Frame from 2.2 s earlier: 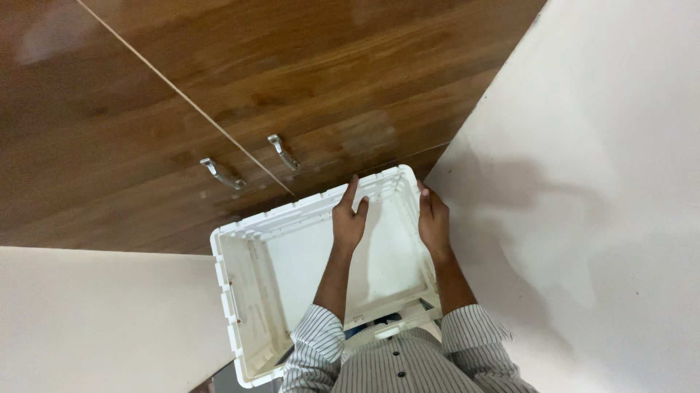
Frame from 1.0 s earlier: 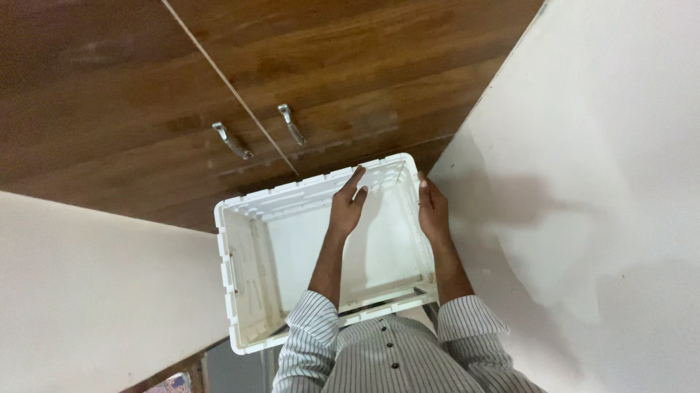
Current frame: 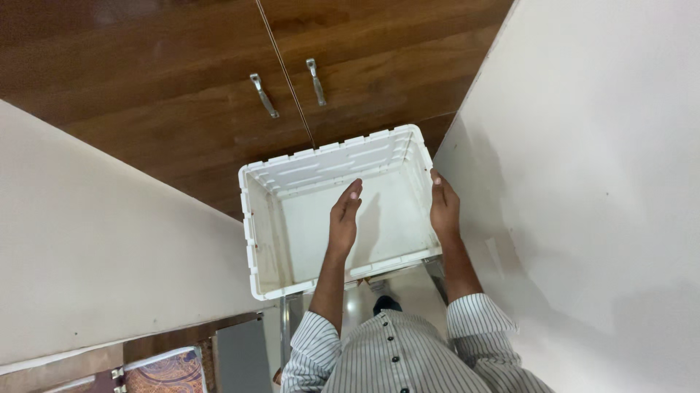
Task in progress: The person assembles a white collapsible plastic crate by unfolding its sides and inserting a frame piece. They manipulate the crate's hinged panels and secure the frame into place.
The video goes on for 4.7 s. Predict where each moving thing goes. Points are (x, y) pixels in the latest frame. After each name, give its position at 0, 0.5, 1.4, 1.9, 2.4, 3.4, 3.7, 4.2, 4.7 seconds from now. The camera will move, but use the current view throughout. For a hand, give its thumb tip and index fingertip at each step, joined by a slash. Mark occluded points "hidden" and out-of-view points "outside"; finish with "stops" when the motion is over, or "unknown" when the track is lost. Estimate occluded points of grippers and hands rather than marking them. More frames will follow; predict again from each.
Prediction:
left hand: (354, 194)/(358, 181) (328, 235)/(334, 212) (338, 335)/(330, 299) outside/(301, 377) outside outside outside outside outside
right hand: (438, 179)/(433, 173) (418, 219)/(413, 205) (442, 287)/(420, 259) (406, 347)/(373, 312) outside outside outside outside outside

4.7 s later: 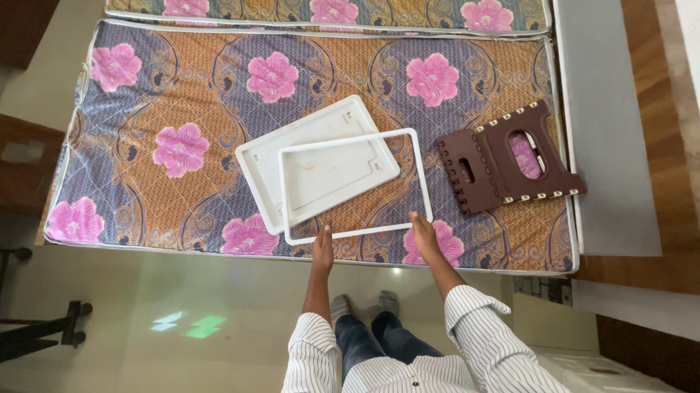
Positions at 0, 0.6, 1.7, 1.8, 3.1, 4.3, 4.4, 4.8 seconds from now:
white rectangular plastic frame: (354, 186) (352, 187) (360, 187) (361, 187) (411, 206) (523, 353) (538, 384) outside
left hand: (326, 227)/(330, 219) (319, 239)/(314, 229) (294, 241)/(279, 228) (295, 241)/(279, 229) (298, 247)/(279, 219) (367, 281)/(368, 249) (373, 296)/(377, 266) (401, 353)/(411, 327)
right hand: (414, 212)/(407, 211) (409, 219)/(412, 213) (433, 223)/(441, 212) (435, 223)/(443, 212) (497, 269)/(514, 253) outside outside outside

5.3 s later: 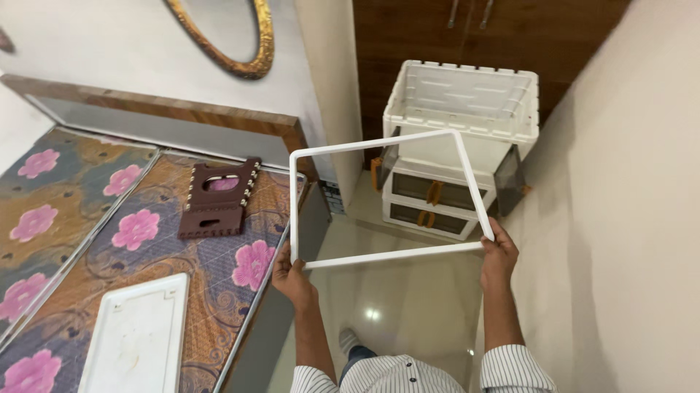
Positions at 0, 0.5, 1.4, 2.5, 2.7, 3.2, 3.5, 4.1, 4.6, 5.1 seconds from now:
white rectangular plastic frame: (386, 199) (454, 181) (465, 141) (469, 106) (470, 101) (470, 95) stops
left hand: (302, 260)/(288, 242) (355, 218)/(346, 199) (372, 164)/(368, 147) (391, 133)/(388, 121) (394, 126)/(390, 114) (392, 115)/(392, 103) (394, 114)/(393, 104) (392, 118)/(390, 108) stops
right hand: (483, 239)/(490, 220) (544, 249)/(554, 233) (537, 209)/(550, 197) (540, 159)/(548, 147) (538, 153)/(546, 144) (537, 145)/(545, 136) stops

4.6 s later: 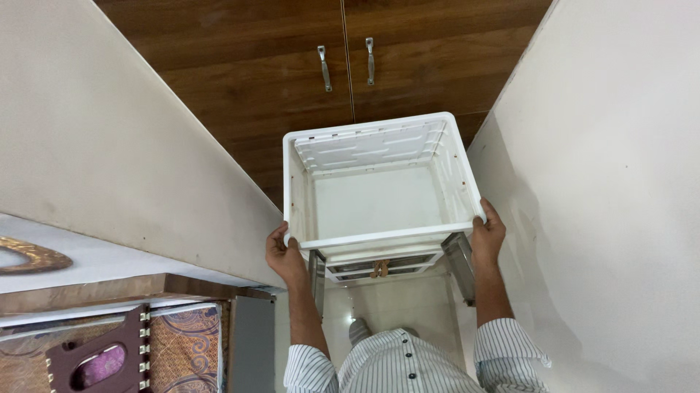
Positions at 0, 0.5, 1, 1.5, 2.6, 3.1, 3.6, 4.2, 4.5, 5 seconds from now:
left hand: (292, 240)/(286, 226) (293, 239)/(286, 226) (293, 238)/(288, 220) (293, 237)/(292, 215) (293, 237)/(294, 213) (295, 234)/(295, 212) (298, 232)/(300, 211) (324, 201)/(325, 183) (334, 196)/(337, 180) (341, 183)/(341, 167)
right hand: (476, 218)/(482, 200) (475, 218)/(482, 200) (478, 218)/(483, 198) (481, 213)/(484, 193) (475, 217)/(481, 194) (474, 218)/(480, 196) (477, 217)/(480, 193) (439, 201)/(446, 185) (424, 192)/(430, 176) (409, 166)/(412, 150)

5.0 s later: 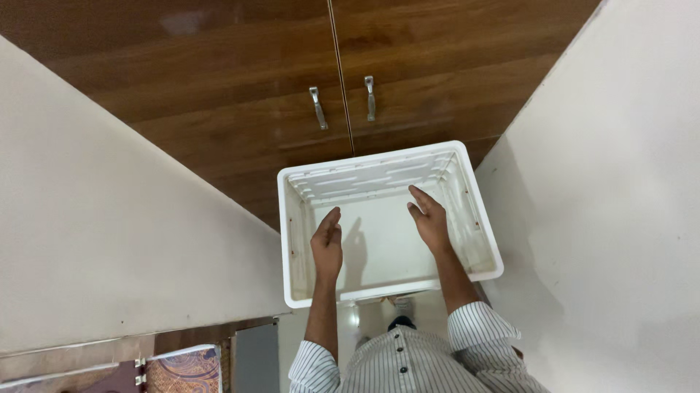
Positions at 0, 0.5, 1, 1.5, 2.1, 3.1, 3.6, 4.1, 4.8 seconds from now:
left hand: (336, 229)/(336, 210) (327, 226)/(321, 207) (304, 220)/(297, 202) (276, 200)/(270, 185) (284, 210)/(275, 189) (286, 205)/(282, 187) (293, 203)/(281, 184) (291, 200)/(274, 175) (283, 194)/(273, 173)
right hand: (409, 205)/(412, 188) (379, 193)/(376, 176) (349, 191)/(342, 177) (318, 176)/(309, 157) (306, 179)/(307, 168) (310, 175)/(311, 165) (306, 173)/(307, 163) (313, 173)/(304, 165) (324, 163)/(313, 151)

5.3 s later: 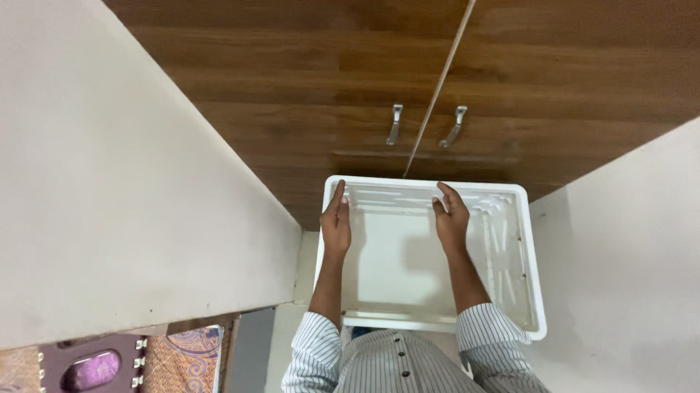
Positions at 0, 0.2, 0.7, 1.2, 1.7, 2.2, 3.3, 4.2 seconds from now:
white rectangular plastic frame: (428, 254) (428, 254) (428, 254) (428, 254) (430, 259) (433, 257) (438, 268) (438, 268)
left hand: (343, 198)/(342, 180) (368, 199)/(370, 184) (429, 203)/(431, 193) (473, 204)/(476, 183) (472, 205)/(487, 189) (459, 205)/(479, 188) (420, 257)/(421, 241) (397, 334)/(395, 301)
right hand: (435, 200)/(438, 184) (463, 209)/(470, 194) (510, 229)/(520, 216) (505, 232)/(515, 217) (514, 235)/(520, 222) (509, 231)/(511, 217) (489, 271)/(507, 255) (532, 340)/(514, 312)

